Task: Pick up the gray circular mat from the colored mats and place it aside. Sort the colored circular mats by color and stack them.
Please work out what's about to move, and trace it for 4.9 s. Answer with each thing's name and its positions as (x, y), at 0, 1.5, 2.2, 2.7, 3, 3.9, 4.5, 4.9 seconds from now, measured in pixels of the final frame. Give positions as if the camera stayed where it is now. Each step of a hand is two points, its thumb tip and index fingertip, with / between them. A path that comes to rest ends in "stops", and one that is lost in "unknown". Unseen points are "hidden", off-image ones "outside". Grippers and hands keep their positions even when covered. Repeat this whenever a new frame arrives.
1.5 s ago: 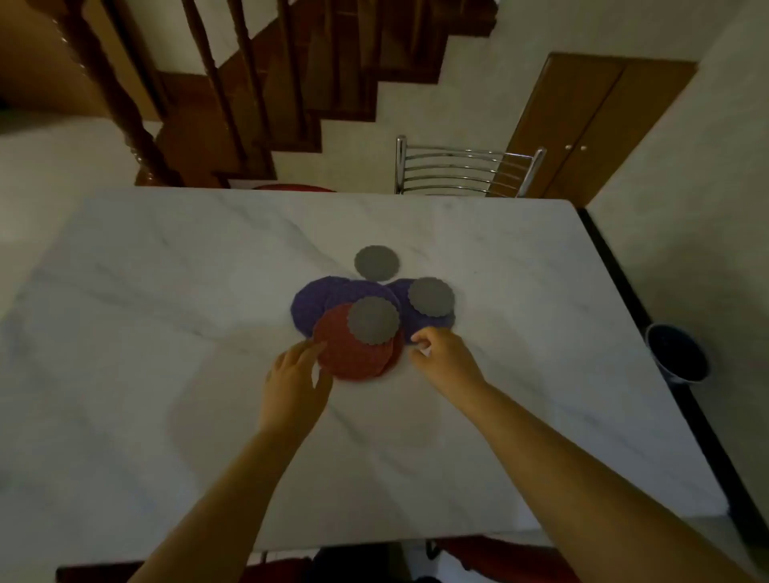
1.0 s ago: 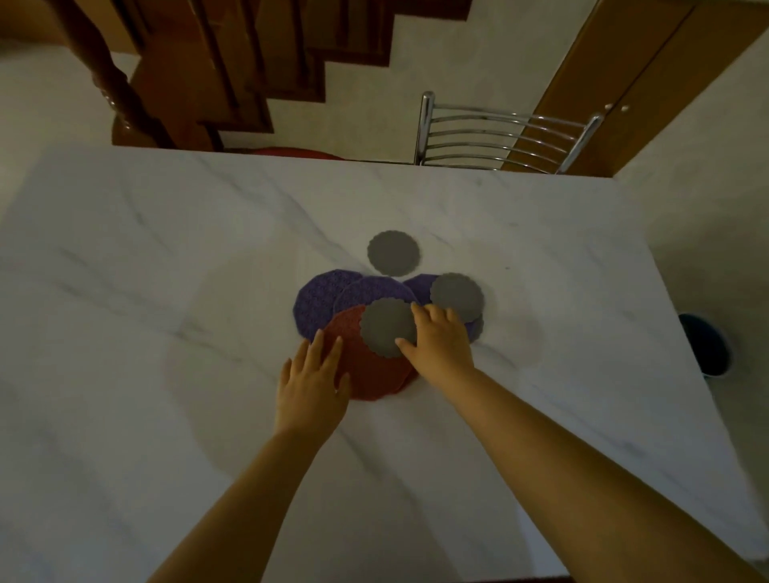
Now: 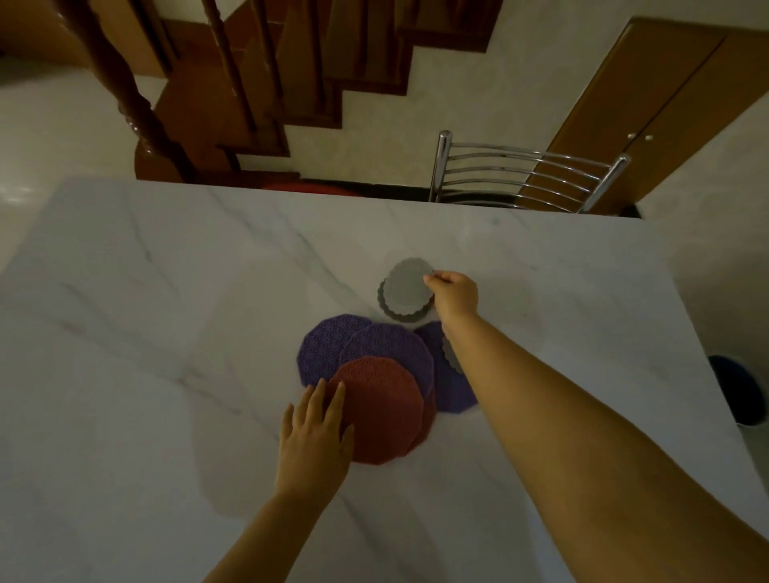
small gray scalloped mat: (452, 352) (412, 295) (401, 296) stops
red round mat: (375, 409) (375, 409) (373, 409) (379, 430) (377, 439) (345, 439) (335, 433) (327, 489)
purple round mat: (387, 346) (387, 346) (387, 346) (387, 346) (387, 346) (384, 360) (442, 337) (351, 421)
left hand: (351, 428)/(337, 385) (356, 431)/(333, 384) (355, 428)/(320, 386) (331, 422)/(331, 401) (315, 441)/(338, 423) (290, 450)/(304, 428) (280, 447)/(293, 423) (283, 451)/(300, 424)
right hand: (424, 276)/(429, 275) (430, 293)/(432, 289) (392, 400)/(411, 363) (412, 411)/(414, 399) (414, 414)/(414, 401) (385, 378)/(429, 345) (484, 340)/(485, 328) (392, 404)/(394, 392)

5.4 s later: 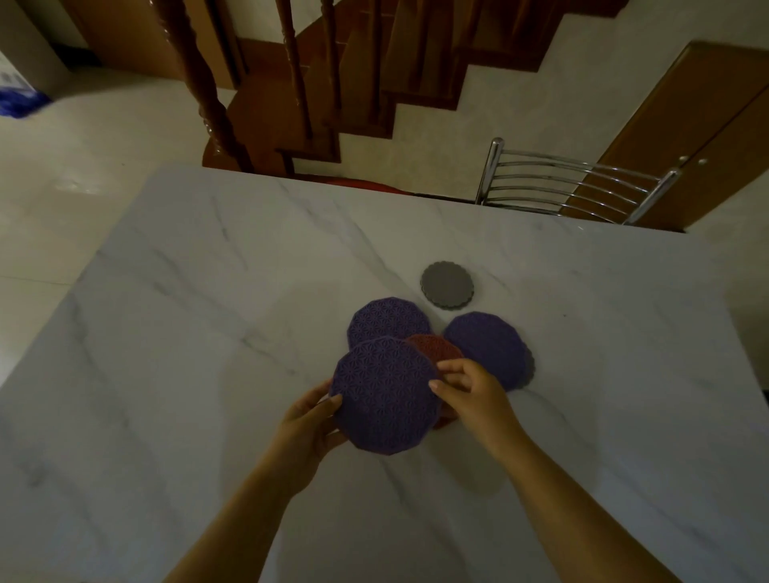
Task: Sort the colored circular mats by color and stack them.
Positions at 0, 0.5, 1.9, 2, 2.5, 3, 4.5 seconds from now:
purple round mat: (384, 396) (367, 398) (336, 390) (335, 388) hidden hidden hidden
red round mat: (437, 361) (428, 379) (395, 402) (395, 402) (394, 408) (380, 411) (360, 376)
purple round mat: (487, 349) (487, 349) (487, 349) (487, 349) (487, 349) (482, 354) (402, 418)
left hand: (341, 402)/(351, 381) (322, 410)/(332, 387) (334, 412)/(345, 388) (335, 409)/(346, 387) (347, 421)/(353, 397) (333, 428)/(336, 403) (353, 431)/(363, 401)
right hand: (430, 381)/(437, 369) (430, 386)/(465, 349) (432, 389)/(435, 371) (429, 388)/(436, 370) (425, 390)/(431, 366) (474, 361)/(521, 328) (431, 388)/(436, 367)

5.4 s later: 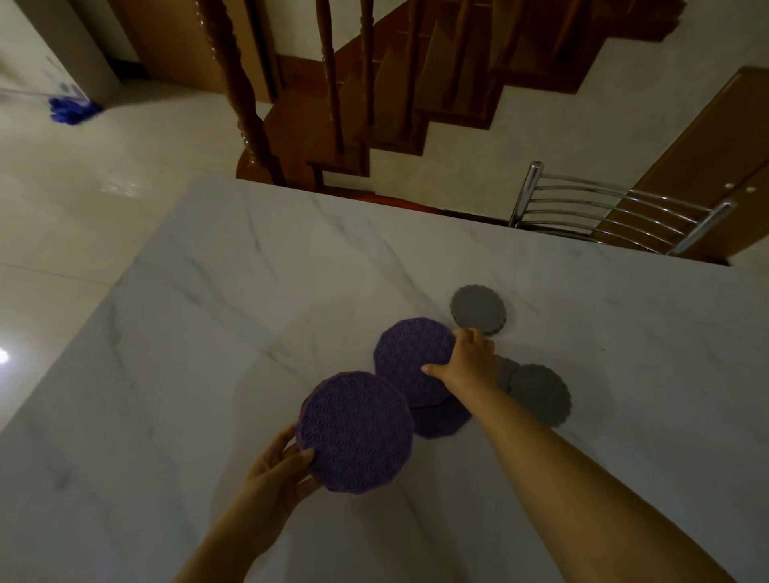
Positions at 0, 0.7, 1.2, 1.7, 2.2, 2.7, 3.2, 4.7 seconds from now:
purple round mat: (416, 361) (436, 390) (415, 435) (410, 444) (397, 436) (374, 428) (367, 430) hidden
purple round mat: (439, 416) (439, 416) (439, 416) (439, 416) (437, 375) (430, 382) (438, 398) (425, 481)
left hand: (311, 459)/(315, 421) (331, 451)/(335, 418) (358, 458)/(367, 422) (361, 458)/(368, 425) (351, 458)/(356, 422) (331, 455)/(335, 422) (332, 454)/(336, 420) (355, 471)/(359, 434)
right hand: (420, 365)/(454, 334) (475, 373)/(478, 362) (448, 411)/(455, 396) (444, 425)/(449, 403) (439, 386)/(471, 355) (449, 381)/(469, 366) (474, 374)/(485, 360) (439, 438)/(445, 407)

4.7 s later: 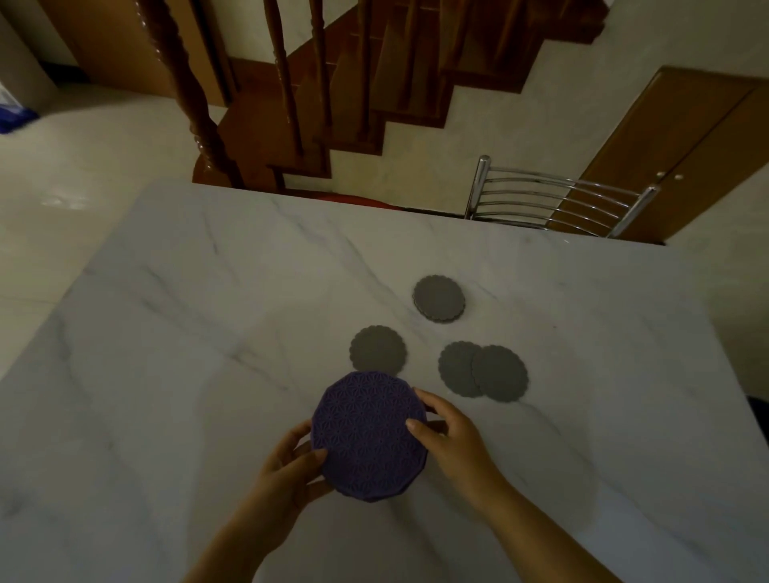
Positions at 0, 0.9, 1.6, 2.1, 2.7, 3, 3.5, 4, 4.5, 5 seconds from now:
small gray scalloped mat: (379, 350) (376, 352) (382, 358) (441, 296) stops
purple round mat: hidden hidden hidden hidden hidden hidden hidden hidden outside (612, 507)
purple round mat: (369, 434) (318, 429) (323, 413) (332, 411) (329, 408) (330, 430) outside outside (490, 556) (734, 446)
left hand: (326, 459)/(328, 424) (273, 464)/(274, 425) (283, 444)/(284, 409) (290, 439)/(291, 405) (286, 436)/(288, 401) (281, 468)/(284, 425) outside outside outside/(326, 567) (521, 510)/(518, 472)
right hand: (405, 418)/(408, 389) (379, 350)/(397, 325) (397, 343)/(403, 331) (460, 290)/(467, 287) (432, 325)/(439, 304) (365, 431)/(372, 382) outside/(382, 536) outside outside/(571, 561) outside

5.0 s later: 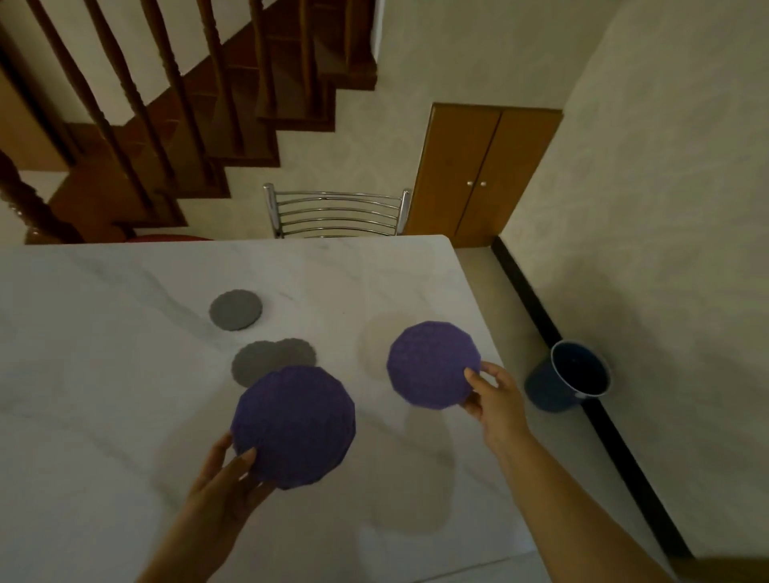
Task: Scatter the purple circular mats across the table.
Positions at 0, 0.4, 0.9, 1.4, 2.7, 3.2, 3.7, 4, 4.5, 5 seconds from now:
purple round mat: hidden hidden hidden hidden (157, 553) (160, 565) outside outside (29, 545) (35, 552)
purple round mat: (294, 426) (328, 404) (320, 408) (315, 400) (357, 483) (358, 492) (358, 486) stops
purple round mat: (434, 364) (455, 342) (449, 329) (442, 328) stops
left hand: (251, 458)/(246, 426) (300, 426)/(293, 396) (294, 428)/(287, 401) (281, 429)/(276, 399) outside/(92, 569) outside outside outside outside outside
right hand: (463, 371)/(471, 362) (478, 347)/(481, 341) (473, 336)/(476, 338) (386, 358)/(378, 348) (383, 479)/(389, 467) (382, 480)/(391, 464) (160, 565)/(151, 537) (117, 581)/(122, 568) (76, 519)/(71, 515) (70, 552)/(92, 538)

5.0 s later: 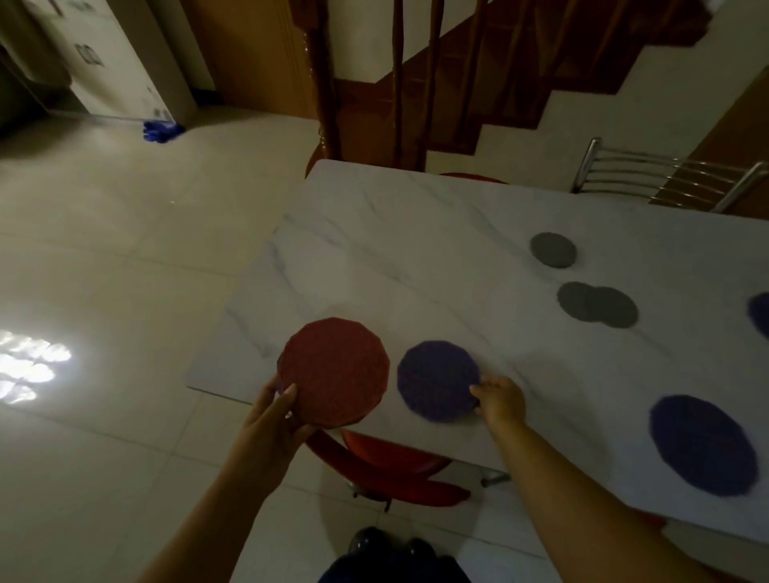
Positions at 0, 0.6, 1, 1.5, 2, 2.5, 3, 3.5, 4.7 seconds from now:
purple round mat: hidden hidden (216, 356) (147, 294) (225, 252) (233, 188) (257, 164) (300, 139) (412, 96)
red round mat: (333, 371) (344, 374) (280, 375) (217, 326) (275, 270) (296, 248) (299, 260) stops
left hand: (292, 389)/(299, 370) (306, 401)/(312, 375) (229, 398)/(240, 373) (137, 320)/(161, 304) (205, 256)/(223, 244) (209, 179)/(225, 175) (238, 151)/(258, 152) (285, 124)/(303, 129) (407, 80)/(425, 87)
right hand: (470, 389)/(474, 386) (378, 361)/(389, 334) (308, 353)/(315, 338) (234, 310)/(247, 309) (293, 266)/(291, 263) (296, 256)/(305, 255) (297, 273)/(302, 282) (324, 164)/(333, 165) (410, 103)/(423, 113)

